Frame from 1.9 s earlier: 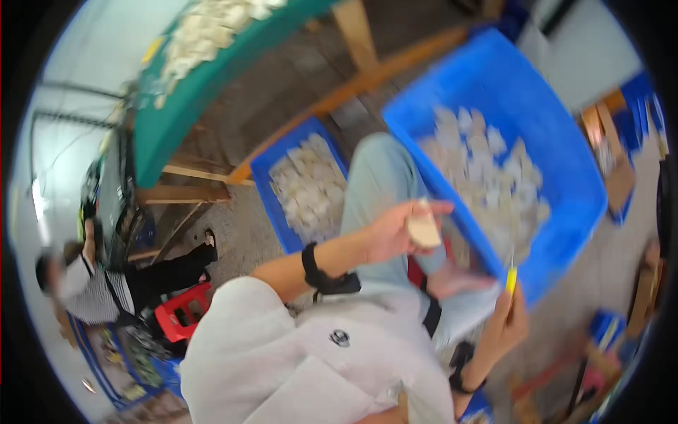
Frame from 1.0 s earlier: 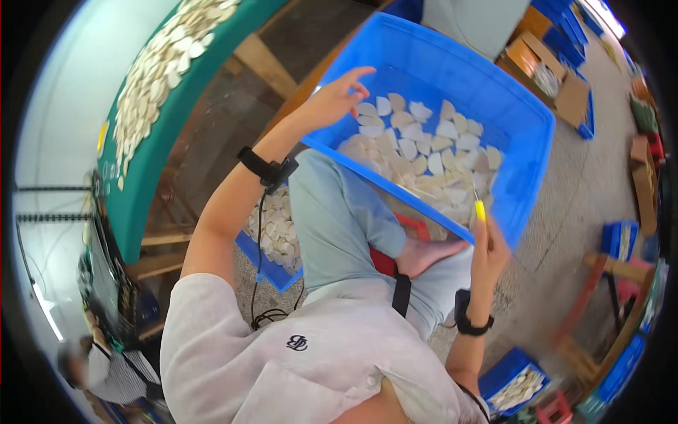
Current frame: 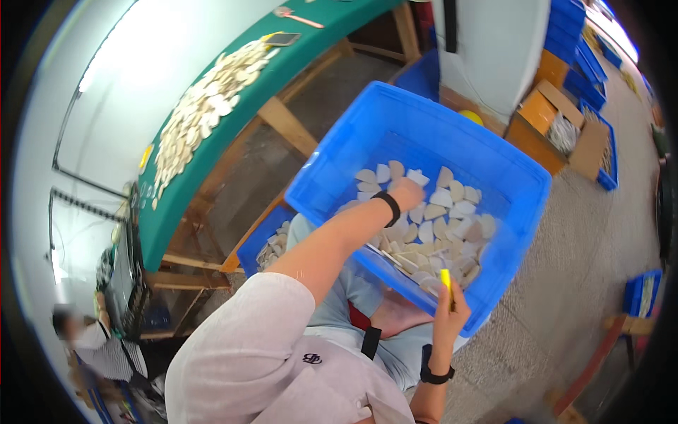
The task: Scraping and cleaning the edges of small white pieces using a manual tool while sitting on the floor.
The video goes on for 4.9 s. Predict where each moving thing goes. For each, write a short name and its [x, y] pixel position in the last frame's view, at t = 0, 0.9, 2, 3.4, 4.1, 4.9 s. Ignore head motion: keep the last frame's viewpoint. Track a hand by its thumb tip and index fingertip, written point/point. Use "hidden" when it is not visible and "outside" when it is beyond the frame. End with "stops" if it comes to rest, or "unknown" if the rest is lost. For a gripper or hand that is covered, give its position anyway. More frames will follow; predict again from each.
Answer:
yellow-handled scraping tool: [446, 280] [430, 306] [406, 301] [364, 303] [361, 304] [360, 307]
white half-round piece: hidden [396, 285] [340, 276] [335, 281] [333, 284] [337, 273]
left hand: [412, 201]/[412, 199] [378, 287]/[380, 278] [347, 288]/[362, 288] [348, 288]/[346, 291] [350, 291]/[339, 287] [339, 275]/[353, 283]
right hand: [440, 289]/[446, 281] [408, 309]/[412, 307] [392, 311]/[404, 297] [358, 314]/[372, 295] [355, 315]/[369, 297] [357, 319]/[368, 301]

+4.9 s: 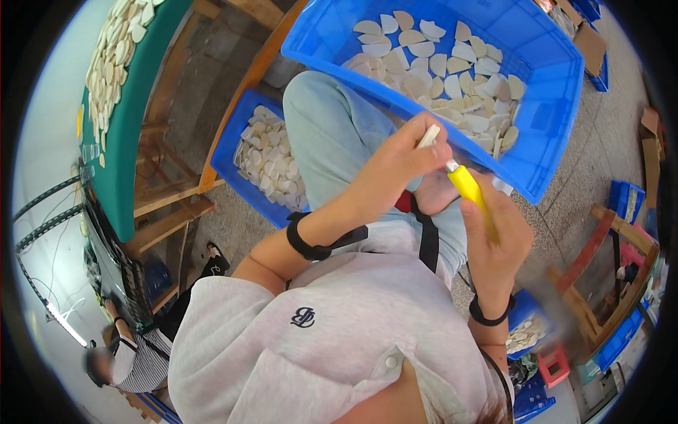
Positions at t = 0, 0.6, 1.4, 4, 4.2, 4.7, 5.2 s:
yellow-handled scraping tool: [465, 184] [461, 188] [455, 192] [454, 192] [456, 187] [466, 187] [455, 195]
white half-round piece: [428, 138] [426, 153] [419, 159] [418, 158] [414, 162] [406, 174] [417, 161]
left hand: [443, 141]/[448, 151] [450, 165]/[438, 161] [446, 166]/[425, 163] [440, 169]/[441, 161] [444, 166]/[426, 172] [418, 136]/[435, 170] [445, 168]/[425, 169]
right hand: [462, 202]/[476, 174] [456, 208]/[473, 178] [452, 212]/[466, 185] [450, 210]/[467, 182] [452, 205]/[469, 179] [464, 203]/[478, 179] [453, 214]/[470, 187]

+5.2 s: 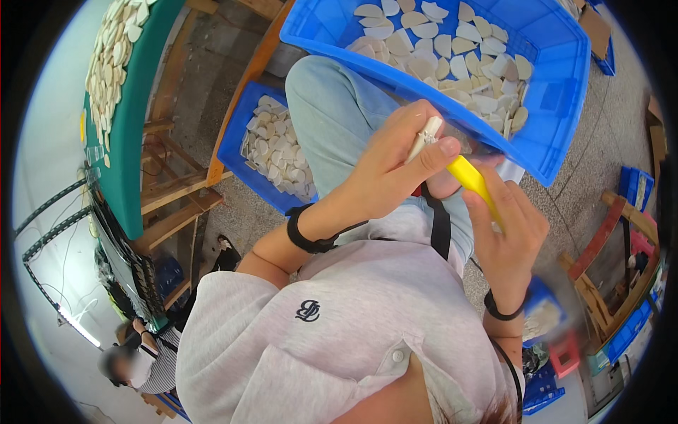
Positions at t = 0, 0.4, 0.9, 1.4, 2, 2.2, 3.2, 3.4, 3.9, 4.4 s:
yellow-handled scraping tool: [466, 174] [508, 148] [500, 156] [498, 158] [472, 178] [470, 177] [501, 154] [492, 146] [479, 153] [460, 167]
white half-round piece: [425, 139] [416, 144] [408, 144] [416, 146] [421, 145] [421, 146] [397, 129] [378, 126] [388, 135] [411, 137]
left hand: [454, 145]/[433, 148] [401, 79]/[428, 149] [409, 94]/[413, 148] [411, 99]/[433, 152] [460, 163]/[438, 146] [459, 156]/[438, 150] [397, 95]/[407, 134] [376, 77]/[381, 129] [397, 109]/[409, 135] [446, 145]/[428, 146]
right hand: [465, 195]/[481, 165] [503, 167]/[518, 146] [497, 174]/[508, 155] [495, 175]/[505, 157] [465, 194]/[482, 162] [463, 197]/[481, 163] [498, 167]/[503, 151] [489, 160]/[493, 144] [476, 168]/[487, 145] [457, 185]/[472, 153]

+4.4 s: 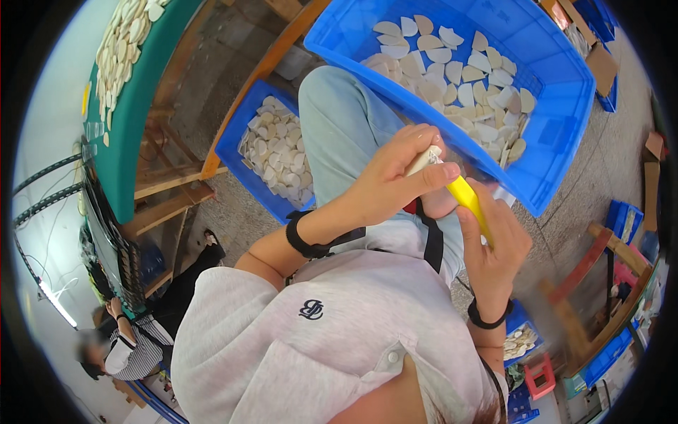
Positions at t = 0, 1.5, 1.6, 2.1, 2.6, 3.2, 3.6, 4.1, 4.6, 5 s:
yellow-handled scraping tool: [463, 193] [497, 154] [502, 157] [544, 169] [545, 193] [547, 194] [532, 195] [496, 195] [493, 190] [488, 197]
white half-round piece: hidden hidden hidden hidden hidden [534, 165] [499, 159] [462, 158] [452, 159] [451, 158]
left hand: [454, 173]/[436, 170] [109, 25]/[126, 11] [110, 8]/outside [421, 10]/outside [466, 115]/[463, 106] [531, 181]/[526, 165] [512, 182]/[527, 166] [477, 183]/[479, 155] [480, 171]/[465, 159] [477, 174]/[464, 157]
right hand: [457, 209]/[475, 182] [499, 171]/[502, 155] [502, 173]/[506, 157] [542, 183]/[547, 174] [543, 204]/[546, 198] [530, 191]/[533, 184] [512, 209]/[526, 188] [492, 212]/[509, 181] [484, 209]/[505, 179] [481, 213]/[500, 182]

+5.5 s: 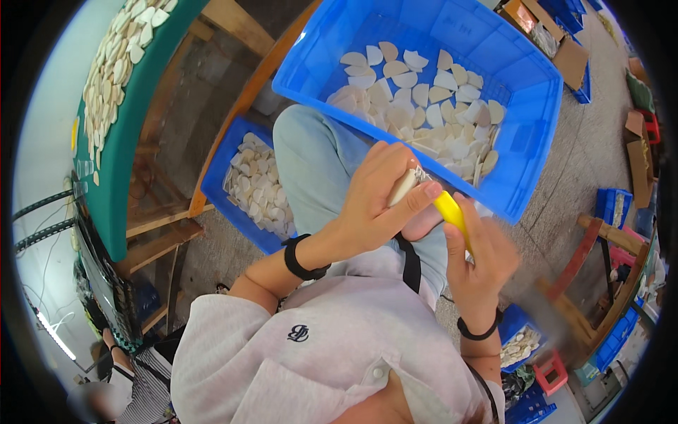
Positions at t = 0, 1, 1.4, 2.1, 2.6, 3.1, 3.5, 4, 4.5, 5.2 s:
yellow-handled scraping tool: [449, 209] [447, 214] [443, 213] [473, 195] [463, 201] [443, 213] [441, 207] [467, 194] [439, 203] [422, 211]
white half-round piece: [404, 188] [408, 182] [403, 186] [391, 189] [391, 188] [406, 180] [401, 183] [381, 187] [389, 174] [383, 185]
left hand: [433, 190]/[410, 184] [432, 191]/[423, 189] [427, 192]/[415, 195] [395, 153]/[397, 193] [389, 135]/[398, 189] [433, 191]/[427, 183] [425, 186]/[411, 188] [392, 147]/[387, 189] [407, 182]/[403, 175] [404, 187]/[395, 180]
right hand: [444, 228]/[460, 197] [445, 229]/[457, 199] [443, 231]/[455, 202] [471, 213]/[481, 195] [464, 219]/[473, 195] [441, 227]/[452, 199] [439, 227]/[453, 198] [468, 209]/[476, 189] [441, 220]/[451, 192] [420, 230]/[434, 199]

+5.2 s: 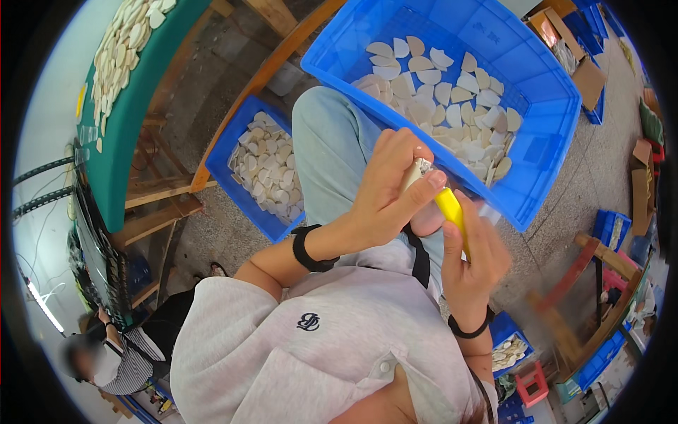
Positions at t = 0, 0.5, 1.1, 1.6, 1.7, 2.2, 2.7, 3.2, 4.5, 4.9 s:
yellow-handled scraping tool: [449, 206] [496, 194] [495, 190] [490, 179] [487, 176] [523, 181] [542, 218] [549, 215] [497, 218] [486, 223]
white half-round piece: [415, 175] [403, 166] [404, 163] [178, 23] hidden hidden hidden hidden hidden hidden
tan half-round piece: [500, 122] [500, 122] [500, 122] [500, 122] [500, 122] [500, 122] [500, 122] [483, 124] [442, 195] [449, 190]
left hand: [438, 179]/[427, 171] [398, 126]/[414, 171] [404, 119]/[411, 160] [156, 23]/[173, 11] [107, 15]/[128, 3] outside [485, 104]/[497, 102] [481, 124]/[487, 115] [456, 174]/[462, 194] [474, 214]/[473, 194]
right hand: [444, 224]/[463, 195] [493, 211]/[502, 190] [494, 206]/[501, 185] [496, 192]/[499, 177] [491, 191]/[493, 178] [524, 200]/[526, 187] [540, 228]/[542, 218] [545, 220]/[551, 212] [488, 229]/[499, 209] [478, 237]/[496, 210]

